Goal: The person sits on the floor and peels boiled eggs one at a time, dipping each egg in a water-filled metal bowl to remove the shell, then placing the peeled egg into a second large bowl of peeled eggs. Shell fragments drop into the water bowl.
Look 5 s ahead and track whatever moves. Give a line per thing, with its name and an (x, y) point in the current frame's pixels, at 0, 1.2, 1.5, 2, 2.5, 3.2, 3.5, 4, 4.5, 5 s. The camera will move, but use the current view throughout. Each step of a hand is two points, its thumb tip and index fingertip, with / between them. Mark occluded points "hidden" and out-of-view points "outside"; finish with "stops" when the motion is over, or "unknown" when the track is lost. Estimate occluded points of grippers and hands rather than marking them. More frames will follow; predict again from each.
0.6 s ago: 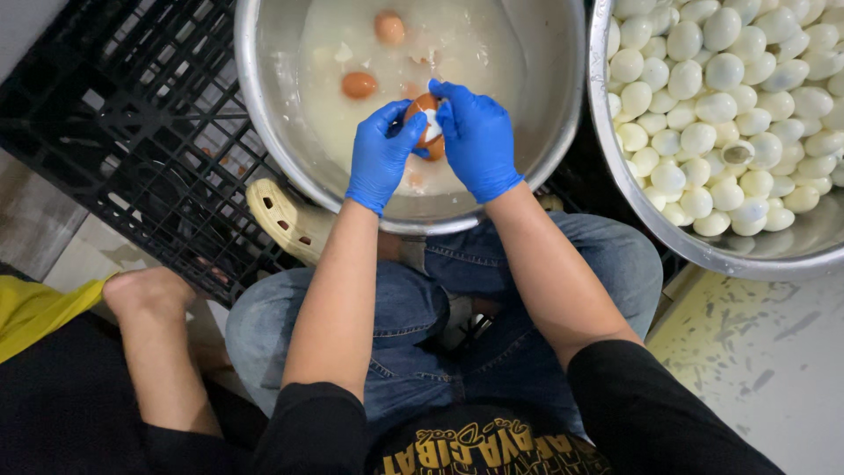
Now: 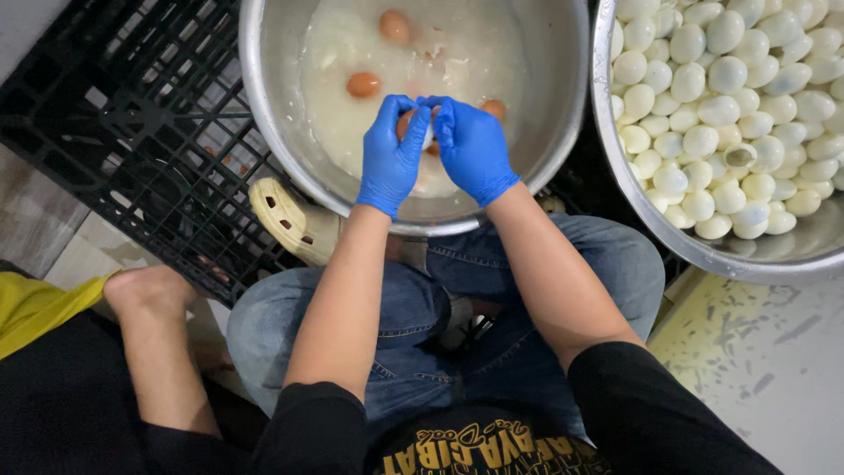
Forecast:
left hand: (418, 110)/(414, 113) (386, 104)/(404, 85) (395, 107)/(406, 89) (403, 122)/(410, 94) (408, 110)/(415, 112) (404, 107)/(415, 112) (399, 102)/(413, 117) (401, 102)/(420, 110) (394, 106)/(389, 102) (402, 103)/(415, 111)
right hand: (430, 110)/(422, 100) (414, 130)/(406, 90) (422, 124)/(415, 84) (454, 96)/(441, 75) (432, 126)/(422, 98) (461, 85)/(448, 92) (413, 122)/(421, 102) (461, 85)/(451, 99) (436, 109)/(432, 86) (436, 113)/(425, 95)

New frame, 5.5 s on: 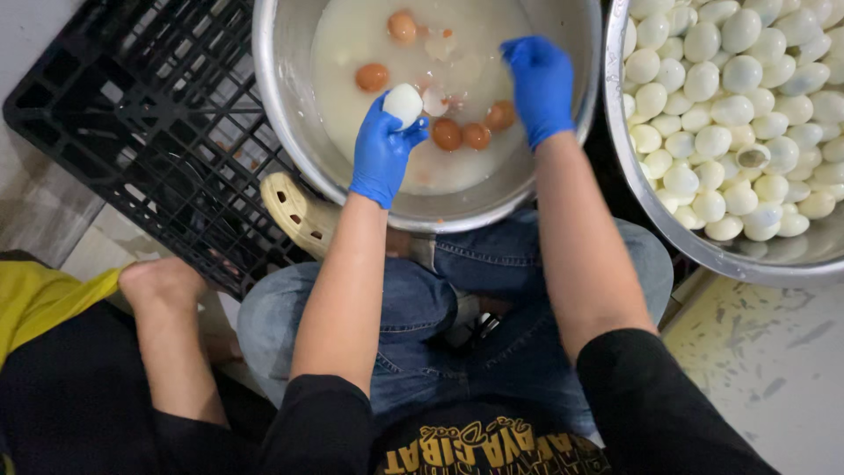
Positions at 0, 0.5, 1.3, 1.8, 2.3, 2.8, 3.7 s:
boiled egg: (402, 106) (400, 115) (460, 146) (640, 123) stops
brown boiled egg: (446, 133) (446, 133) (446, 133) (446, 133) (442, 161) (438, 189) (447, 119)
left hand: (393, 114)/(399, 91) (382, 111)/(395, 100) (439, 123)/(439, 126) (441, 169)/(418, 144) (421, 180)/(419, 173) (411, 141)/(411, 128) (450, 117)/(447, 105)
right hand: (511, 43)/(500, 43) (459, 47)/(433, 71) (492, 108)/(463, 118) (571, 58)/(564, 38) (434, 192)/(448, 176) (433, 196)/(427, 166) (461, 101)/(445, 114)

